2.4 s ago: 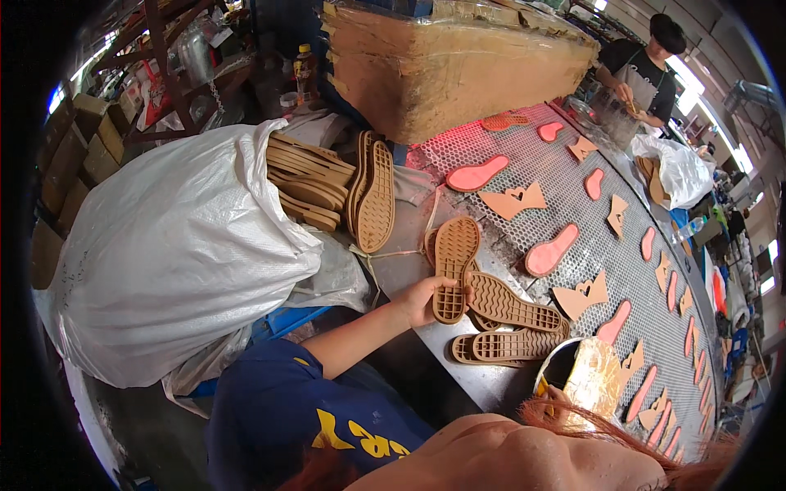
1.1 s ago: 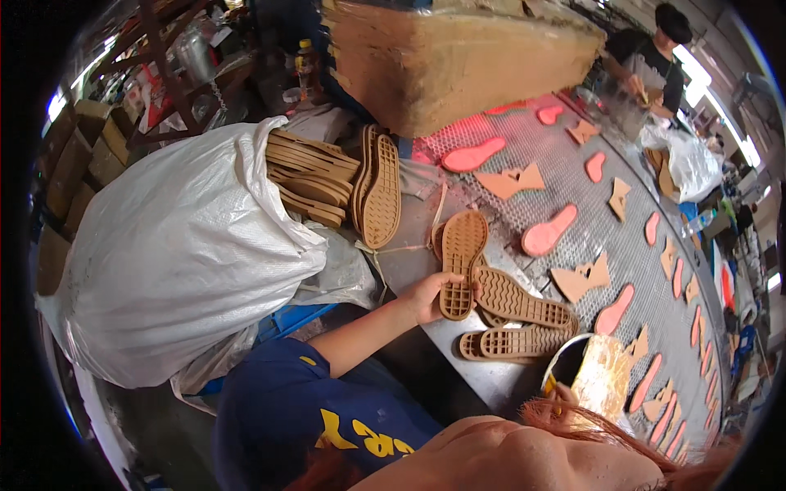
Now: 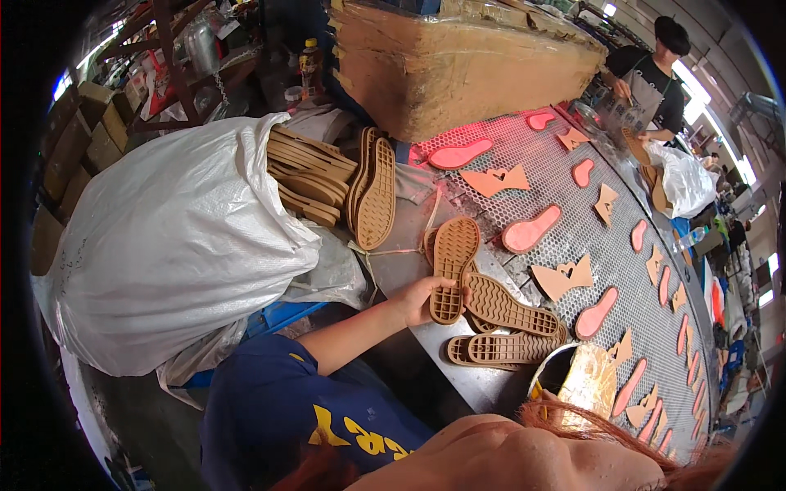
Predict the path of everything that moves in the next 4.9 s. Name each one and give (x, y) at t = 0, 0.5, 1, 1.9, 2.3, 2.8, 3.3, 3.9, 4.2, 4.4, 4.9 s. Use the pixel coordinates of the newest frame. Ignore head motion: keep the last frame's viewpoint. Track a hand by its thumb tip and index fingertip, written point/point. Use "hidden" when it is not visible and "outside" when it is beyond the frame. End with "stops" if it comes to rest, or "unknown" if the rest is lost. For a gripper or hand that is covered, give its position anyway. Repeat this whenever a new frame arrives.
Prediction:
yellow glue brush: (536, 393) (537, 394) (537, 395) (537, 398) (538, 404) stops

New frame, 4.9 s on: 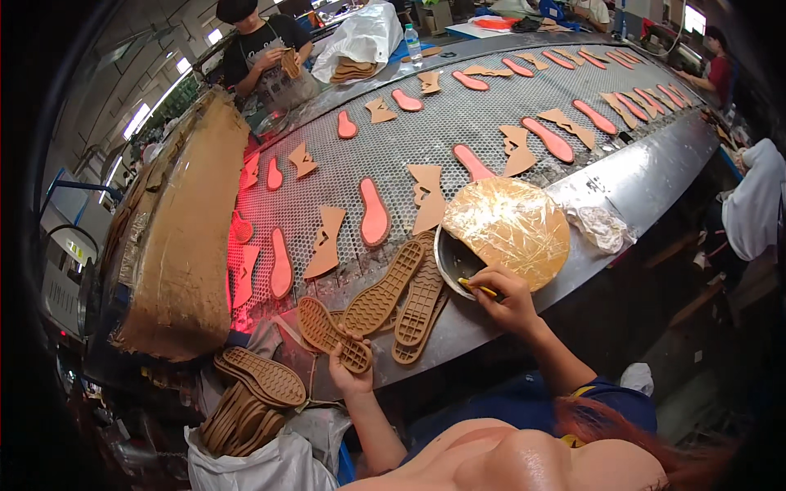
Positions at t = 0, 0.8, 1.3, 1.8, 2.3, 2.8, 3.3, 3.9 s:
brown rubber shoe sole: (333, 335) (336, 340) (286, 334) (419, 340) (400, 337) (397, 334) (399, 335) (404, 334)
yellow glue brush: (479, 287) (484, 282) (491, 279) (490, 282) (483, 280) (489, 280) (493, 279) (501, 274)
left hand: (340, 347)/(340, 328) (339, 345)/(347, 324) (320, 382)/(323, 353) (411, 371)/(420, 343) (381, 354)/(397, 328) (378, 350)/(395, 328) (381, 348)/(398, 327) (386, 346)/(406, 327)
right hand: (477, 290)/(475, 283) (488, 279)/(483, 273) (495, 277)/(488, 270) (495, 276)/(486, 271) (488, 275)/(478, 271) (493, 273)/(486, 267) (497, 271)/(491, 267) (514, 269)/(508, 261)

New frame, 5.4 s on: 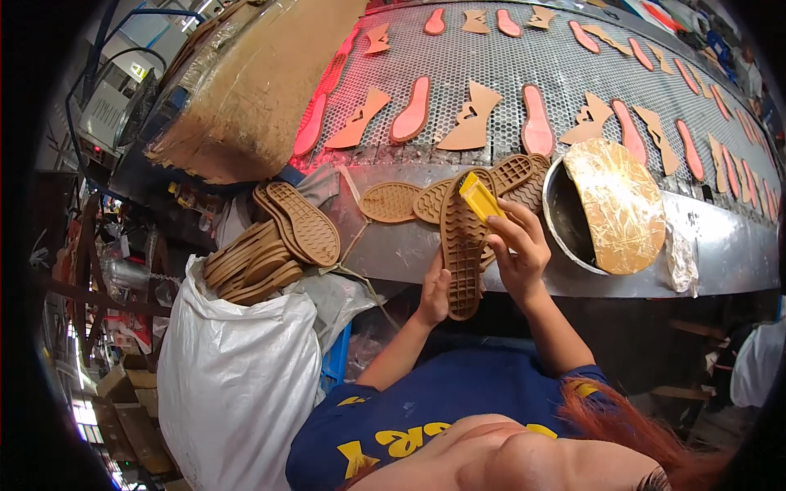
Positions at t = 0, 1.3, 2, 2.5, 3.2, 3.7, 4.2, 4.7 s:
brown rubber shoe sole: (464, 243) (460, 237) (453, 237) (458, 238) (460, 238) (460, 238) (463, 240) (416, 254)
yellow glue brush: (484, 203) (460, 277) (465, 279) (460, 287) (474, 286) (470, 272) (478, 259) (572, 220)
left hand: (446, 268)/(461, 237) (411, 252)/(450, 228) (399, 241)/(453, 227) (401, 239)/(457, 228) (403, 235)/(457, 224) (408, 233)/(458, 225) (414, 234)/(467, 238) (438, 274)/(399, 214)
right hand: (484, 237)/(493, 216) (479, 297)/(478, 288) (483, 301)/(484, 290) (474, 306)/(477, 294) (494, 284)/(494, 284) (484, 248)/(480, 249) (500, 241)/(496, 242) (576, 226)/(574, 220)

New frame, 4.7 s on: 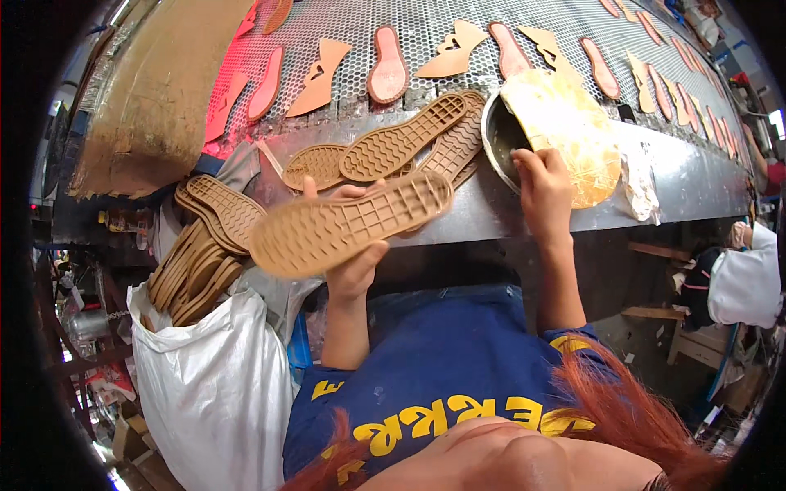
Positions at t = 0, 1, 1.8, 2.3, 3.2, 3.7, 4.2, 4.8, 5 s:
brown rubber shoe sole: (350, 223) (365, 245) (360, 244) (393, 241) (357, 241) (343, 258) (344, 259) (354, 256) (346, 254)
yellow glue brush: (519, 156) (448, 175) (374, 271) (368, 300) (418, 224) (335, 192) (336, 213) (367, 175) (364, 268)
left hand: (378, 241)/(323, 182) (414, 290)/(396, 211) (364, 236)/(365, 187) (433, 270)/(380, 206) (331, 267)/(365, 196) (287, 258)/(368, 209) (291, 257)/(365, 217) (304, 218)/(366, 195) (300, 211)/(361, 188)
right hand: (525, 162)/(521, 156) (481, 224)/(474, 187) (406, 345)/(401, 298) (412, 375)/(394, 326) (439, 253)/(451, 236) (376, 216)/(359, 206) (379, 236)/(361, 229) (405, 181)/(389, 169) (402, 263)/(384, 261)

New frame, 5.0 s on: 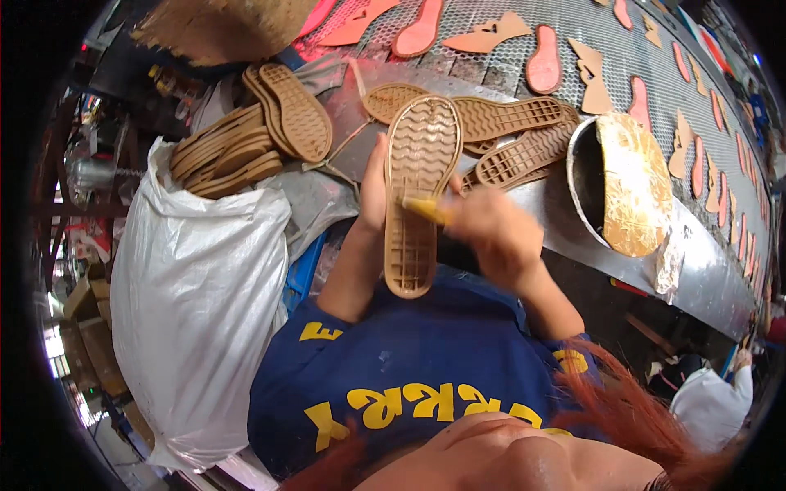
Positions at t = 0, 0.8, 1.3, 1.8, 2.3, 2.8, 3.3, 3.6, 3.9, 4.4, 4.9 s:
brown rubber shoe sole: (418, 190) outside outside outside outside outside outside outside outside outside hidden
yellow glue brush: (430, 211) (598, 205) (610, 192) (591, 191) (609, 179) (617, 175) (603, 165) (597, 168) (586, 174) (516, 243) (529, 246)
brown rubber shoe sole: (497, 117) (497, 117) (508, 118) (527, 111) (483, 77) (575, 191) (571, 197) (574, 199) (575, 202) (564, 161) (558, 166)
left hand: (377, 133)/(445, 139) outside (455, 131)/(446, 88) (431, 79)/(405, 57) (422, 90)/(456, 94) (490, 162)/(539, 191) (494, 170)/(536, 187) (494, 173)/(540, 194) (490, 168)/(538, 189) (448, 110)/(518, 139) (476, 121)/(529, 145)
right hand: (467, 223)/(455, 213) (621, 250)/(632, 243) (615, 208)/(619, 200) (597, 199)/(600, 191) (626, 189)/(622, 181) (624, 211)/(626, 195) (590, 198)/(611, 187) (584, 202)/(605, 191) (583, 208)/(596, 198) (523, 278)/(534, 260) (561, 258)/(552, 255)

